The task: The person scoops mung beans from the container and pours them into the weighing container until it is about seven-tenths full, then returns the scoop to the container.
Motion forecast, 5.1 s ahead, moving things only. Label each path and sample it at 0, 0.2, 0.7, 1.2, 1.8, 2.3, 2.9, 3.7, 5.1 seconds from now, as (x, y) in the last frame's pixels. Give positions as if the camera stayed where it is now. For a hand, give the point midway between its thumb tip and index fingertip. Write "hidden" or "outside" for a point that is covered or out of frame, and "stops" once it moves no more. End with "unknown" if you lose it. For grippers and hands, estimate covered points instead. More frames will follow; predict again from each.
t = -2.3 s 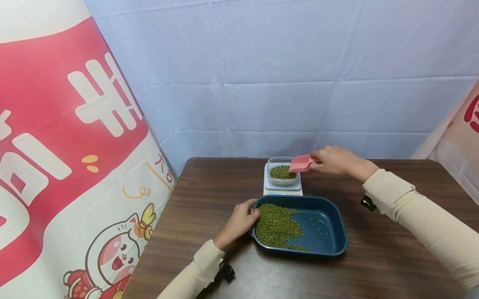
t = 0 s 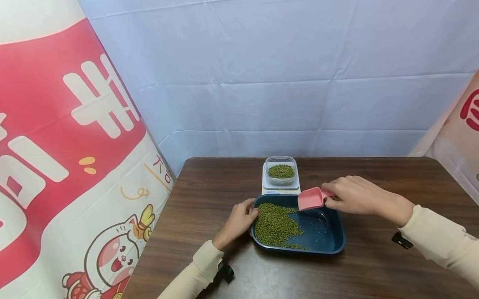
pink plastic scoop: (312, 199) (315, 202) (318, 211) (318, 216) (315, 217) (310, 218) (304, 218) (297, 218) (287, 219)
right hand: (333, 201) (336, 204) (339, 212) (336, 216) (332, 217) (327, 218) (321, 218) (314, 219) (303, 219)

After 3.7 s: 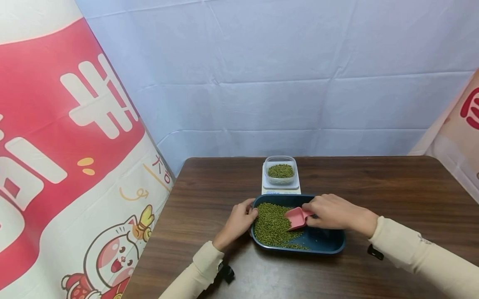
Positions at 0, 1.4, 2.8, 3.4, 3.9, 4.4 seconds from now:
pink plastic scoop: (297, 218) (286, 219) (275, 219) stops
right hand: (314, 218) (303, 219) (289, 221) stops

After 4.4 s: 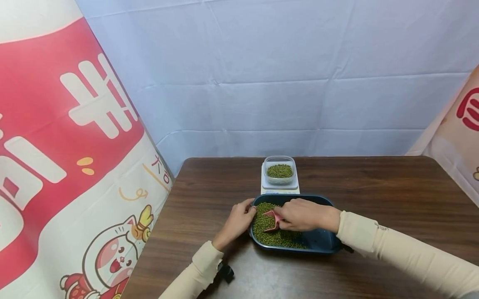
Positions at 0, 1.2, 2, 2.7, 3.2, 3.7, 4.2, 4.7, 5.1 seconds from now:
pink plastic scoop: (272, 220) (274, 220) (277, 215) (281, 208) (283, 203) (285, 198) (284, 190) (285, 182) (288, 175)
right hand: (287, 222) (292, 222) (298, 217) (303, 211) (305, 206) (306, 200) (306, 193) (307, 185) (308, 178)

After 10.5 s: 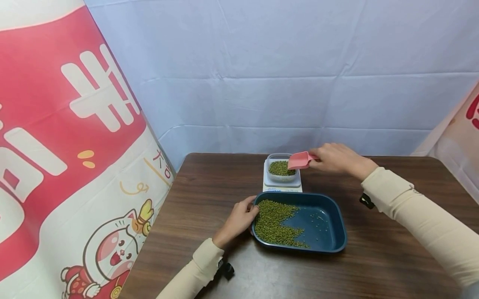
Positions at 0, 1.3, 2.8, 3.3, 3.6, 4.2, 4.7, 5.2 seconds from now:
pink plastic scoop: (301, 160) (300, 165) (306, 192) (309, 199) (309, 204) (306, 207) (302, 207) (293, 205)
right hand: (318, 164) (321, 170) (327, 194) (329, 202) (328, 206) (325, 209) (321, 209) (310, 207)

